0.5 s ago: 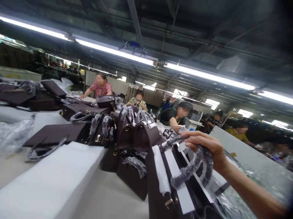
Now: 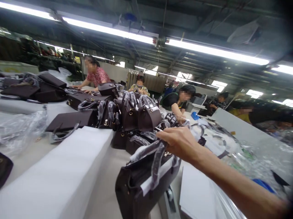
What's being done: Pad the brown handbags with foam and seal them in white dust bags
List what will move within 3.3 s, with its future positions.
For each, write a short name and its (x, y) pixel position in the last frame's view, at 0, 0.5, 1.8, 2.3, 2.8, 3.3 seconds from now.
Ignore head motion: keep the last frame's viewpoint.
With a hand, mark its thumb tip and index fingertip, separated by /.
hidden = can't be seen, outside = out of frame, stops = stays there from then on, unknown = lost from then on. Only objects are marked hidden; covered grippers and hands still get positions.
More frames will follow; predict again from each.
brown handbag with plastic-wrapped handles: (147, 182) outside outside outside outside outside
right hand: (161, 142)/(159, 140) (132, 204)/(135, 198) outside outside outside outside

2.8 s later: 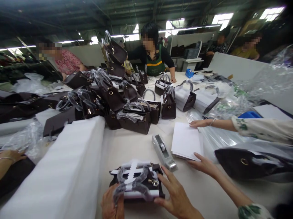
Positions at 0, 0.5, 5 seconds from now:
white foam sheet: (64, 165) (64, 165) outside
right hand: (156, 202)/(157, 175) (157, 199)/(158, 162) unknown

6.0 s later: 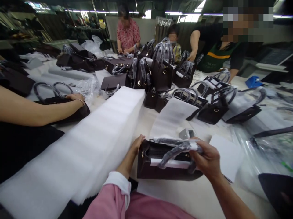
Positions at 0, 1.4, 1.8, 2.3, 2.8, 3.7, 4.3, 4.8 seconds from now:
brown handbag with plastic-wrapped handles: (168, 159) (170, 160) (165, 160) stops
white foam sheet: (167, 134) (167, 127) (167, 127) (167, 127) (167, 127) (165, 126) (166, 133) (163, 142)
left hand: (143, 133)/(146, 136) (157, 201)/(159, 192) (156, 198)/(159, 192) (147, 178)/(149, 179) (174, 177)/(166, 142) (163, 156)/(166, 146) (164, 151)/(164, 142) (162, 152)/(162, 138)
right hand: (188, 147)/(186, 145) (174, 160)/(174, 151) (174, 157)/(171, 152) (177, 169)/(177, 145) (186, 116)/(194, 106) (178, 115)/(184, 111) (191, 132)/(186, 128) (182, 133)/(179, 132)

